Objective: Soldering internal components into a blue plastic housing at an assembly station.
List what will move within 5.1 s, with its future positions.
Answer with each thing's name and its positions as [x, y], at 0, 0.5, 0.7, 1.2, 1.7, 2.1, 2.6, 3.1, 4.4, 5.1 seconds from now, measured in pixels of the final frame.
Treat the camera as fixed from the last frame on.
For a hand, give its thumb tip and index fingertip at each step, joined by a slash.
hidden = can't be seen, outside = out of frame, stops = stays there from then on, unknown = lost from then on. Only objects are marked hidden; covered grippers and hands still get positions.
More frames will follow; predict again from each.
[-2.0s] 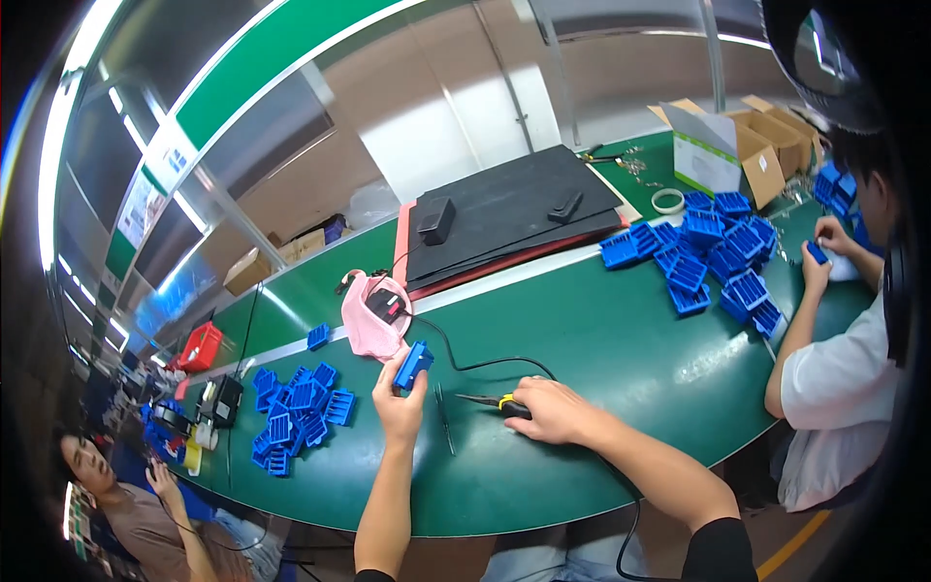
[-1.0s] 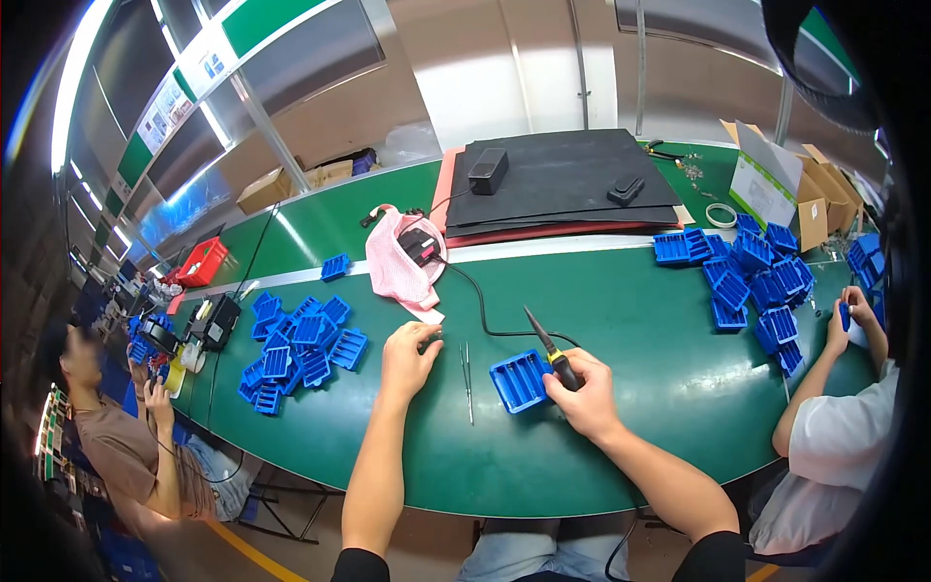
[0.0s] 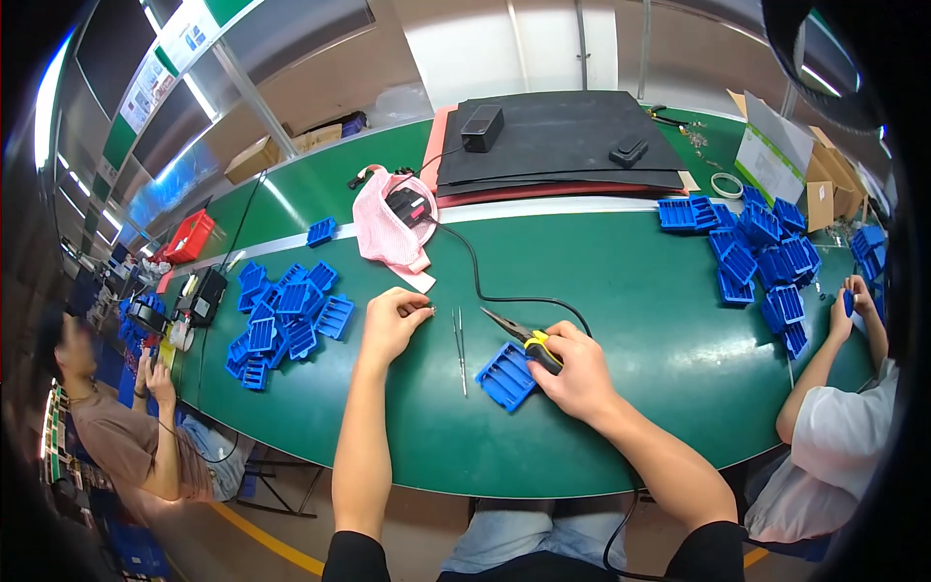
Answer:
blue plastic battery housing: [506, 377] [509, 380] [507, 384] [513, 359] [521, 364] [524, 354] [523, 355] [521, 356] [528, 352] [529, 348]
yellow and black needle-nose pliers: [534, 342] [532, 344] [530, 345] [545, 326] [541, 329] [548, 319] [547, 322] [543, 324] [553, 319] [560, 314]
small metal contact: [432, 310] [446, 317] [453, 321] [472, 330] [484, 341] [491, 347] [495, 353] hidden [503, 346] hidden
left hand: [428, 310]/[425, 301] [427, 314]/[423, 306] [430, 318]/[422, 309] [473, 335]/[476, 325] [478, 341]/[485, 334] [484, 350]/[488, 341] [489, 357]/[494, 347] [491, 358]/[495, 348] [500, 351]/[495, 346] [500, 342]/[497, 340]
right hand: [532, 365]/[543, 353] [534, 366]/[542, 352] [532, 368]/[540, 355] [545, 346]/[555, 341] [541, 347]/[555, 339] [547, 339]/[563, 338] stops

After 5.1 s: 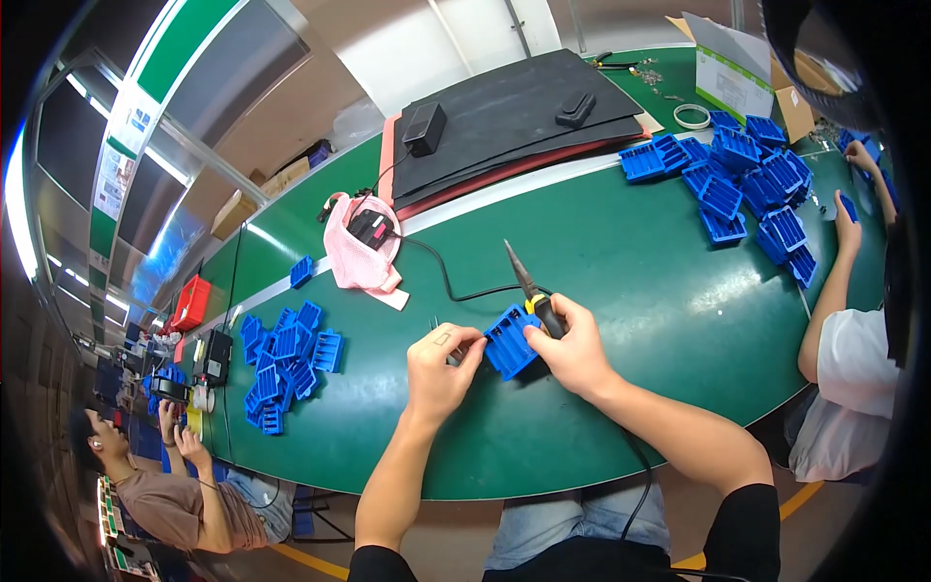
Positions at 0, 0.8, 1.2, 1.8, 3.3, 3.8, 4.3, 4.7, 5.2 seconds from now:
small metal contact: hidden hidden [457, 328] [470, 334] [484, 337] [484, 339] [488, 339] hidden hidden
left hand: [482, 343]/[477, 341] [483, 346]/[477, 344] [456, 338]/[453, 335] [465, 338]/[465, 332] [477, 343]/[476, 336] [476, 343]/[474, 338] [479, 343]/[479, 338] [480, 343]/[483, 330] [479, 350]/[486, 335]
right hand: [527, 331]/[538, 329] [526, 329]/[535, 327] [529, 334]/[543, 332] [529, 334]/[541, 331] [531, 330]/[545, 332] [530, 332]/[545, 332] [530, 329]/[548, 334] [533, 319]/[541, 320] [534, 323]/[524, 313]

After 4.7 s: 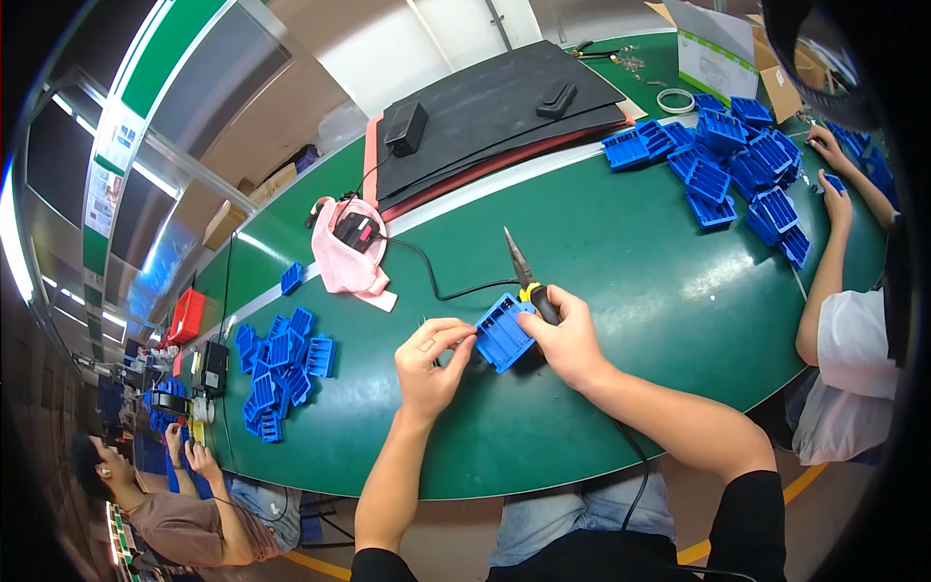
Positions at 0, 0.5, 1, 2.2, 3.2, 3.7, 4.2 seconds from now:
blue plastic battery housing: [503, 333] [504, 340] [423, 326] stops
yellow and black needle-nose pliers: [531, 291] [522, 300] [526, 300] hidden [498, 353] stops
left hand: [468, 341]/[470, 328] [467, 349]/[473, 333] [424, 346]/[412, 329] [424, 330]/[413, 318] stops

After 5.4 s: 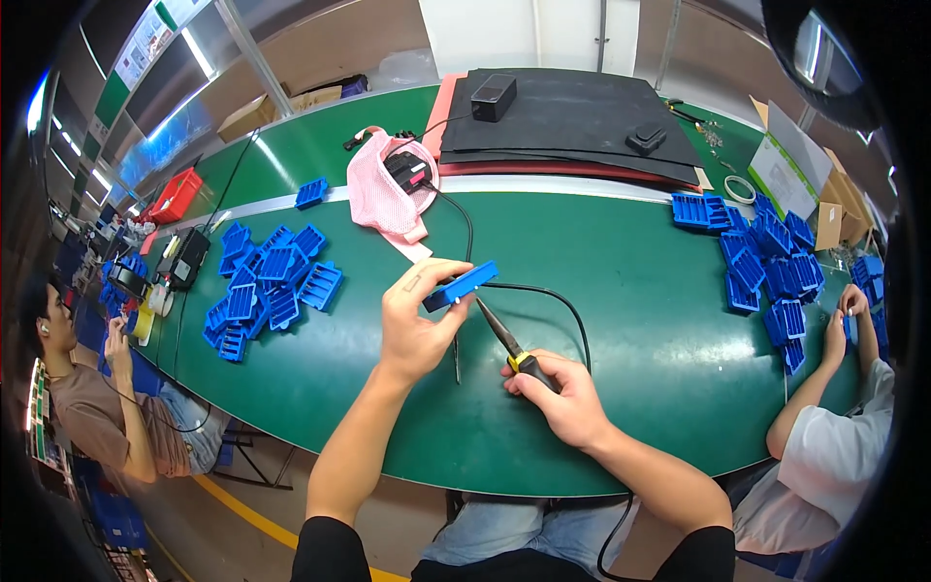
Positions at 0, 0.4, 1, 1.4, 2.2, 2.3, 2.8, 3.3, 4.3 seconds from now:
left hand: [469, 298]/[466, 271] [465, 297]/[463, 273] [473, 298]/[474, 276] [474, 302]/[475, 278] [470, 294]/[467, 270] [466, 293]/[460, 263] [476, 301]/[481, 268] [474, 303]/[481, 269] [447, 293]/[451, 273]

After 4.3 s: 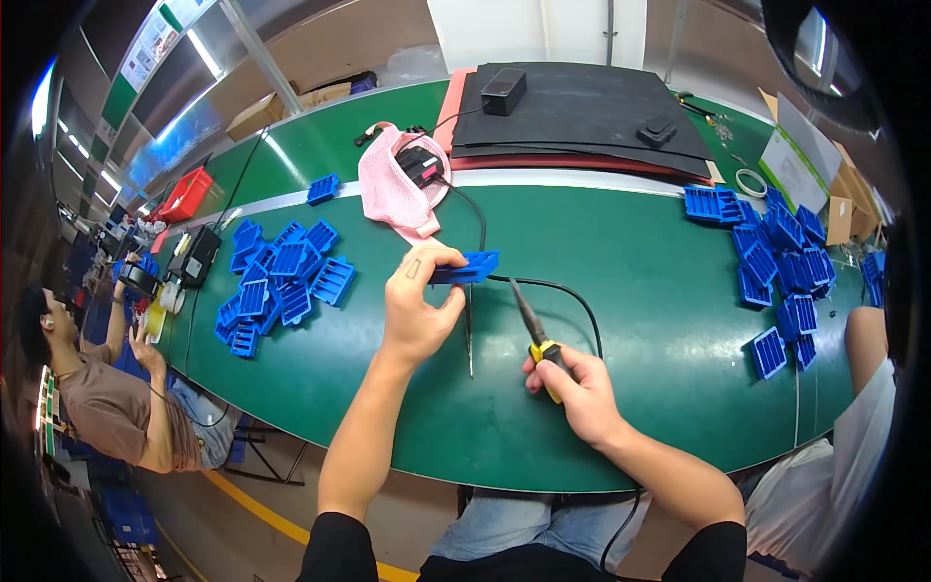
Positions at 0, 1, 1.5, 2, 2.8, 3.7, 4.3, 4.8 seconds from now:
blue plastic battery housing: [465, 268] [472, 278] [468, 283] [476, 285] [471, 274] [545, 534] [544, 508] [547, 508]
left hand: [460, 287]/[464, 266] [477, 291]/[473, 270] [475, 293]/[481, 261] [479, 296]/[492, 265] [458, 284]/[461, 260] [500, 549]/[499, 519] [530, 519]/[517, 490] [539, 507]/[539, 486]
right hand: [538, 365]/[529, 372] [538, 365]/[524, 368] [531, 372]/[520, 370] [531, 374]/[525, 382] [548, 384]/[564, 369] [546, 541]/[540, 530] [544, 519]/[550, 485] [550, 519]/[549, 490]

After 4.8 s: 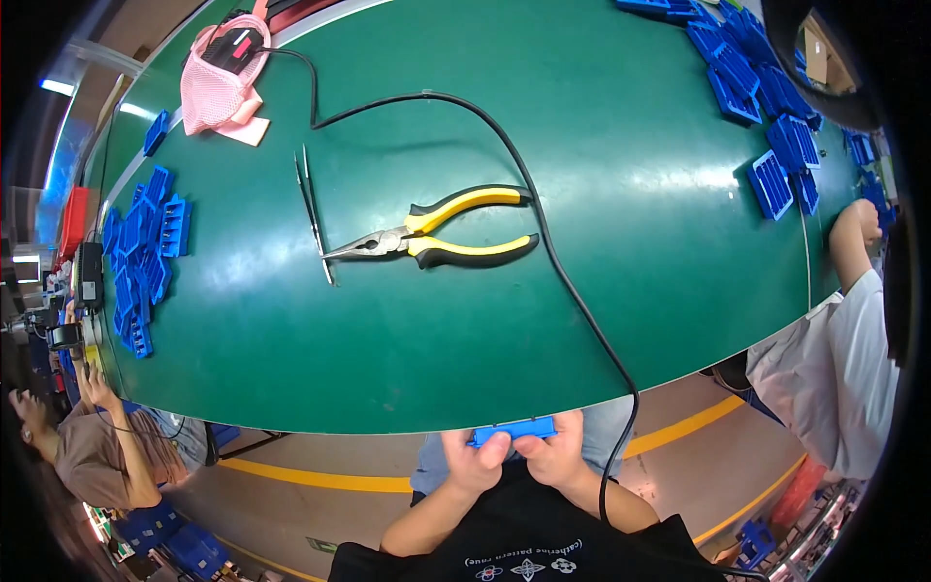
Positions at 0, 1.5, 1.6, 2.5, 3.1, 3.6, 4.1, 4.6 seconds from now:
blue plastic battery housing: [514, 431] [522, 446] [521, 445] [513, 453] [524, 423] stops
left hand: [502, 435]/[498, 397] [499, 451]/[512, 431] [499, 450]/[512, 432] [505, 456]/[500, 435] [543, 423]/[528, 398] [518, 443]/[498, 395] [523, 449]/[501, 394] [519, 437]/[504, 392]
right hand: [518, 453]/[512, 401] [526, 446]/[517, 425] [526, 445]/[517, 426] [532, 446]/[523, 423] [539, 458]/[530, 396] [537, 446]/[526, 405] [524, 474]/[520, 405] [535, 459]/[523, 408]

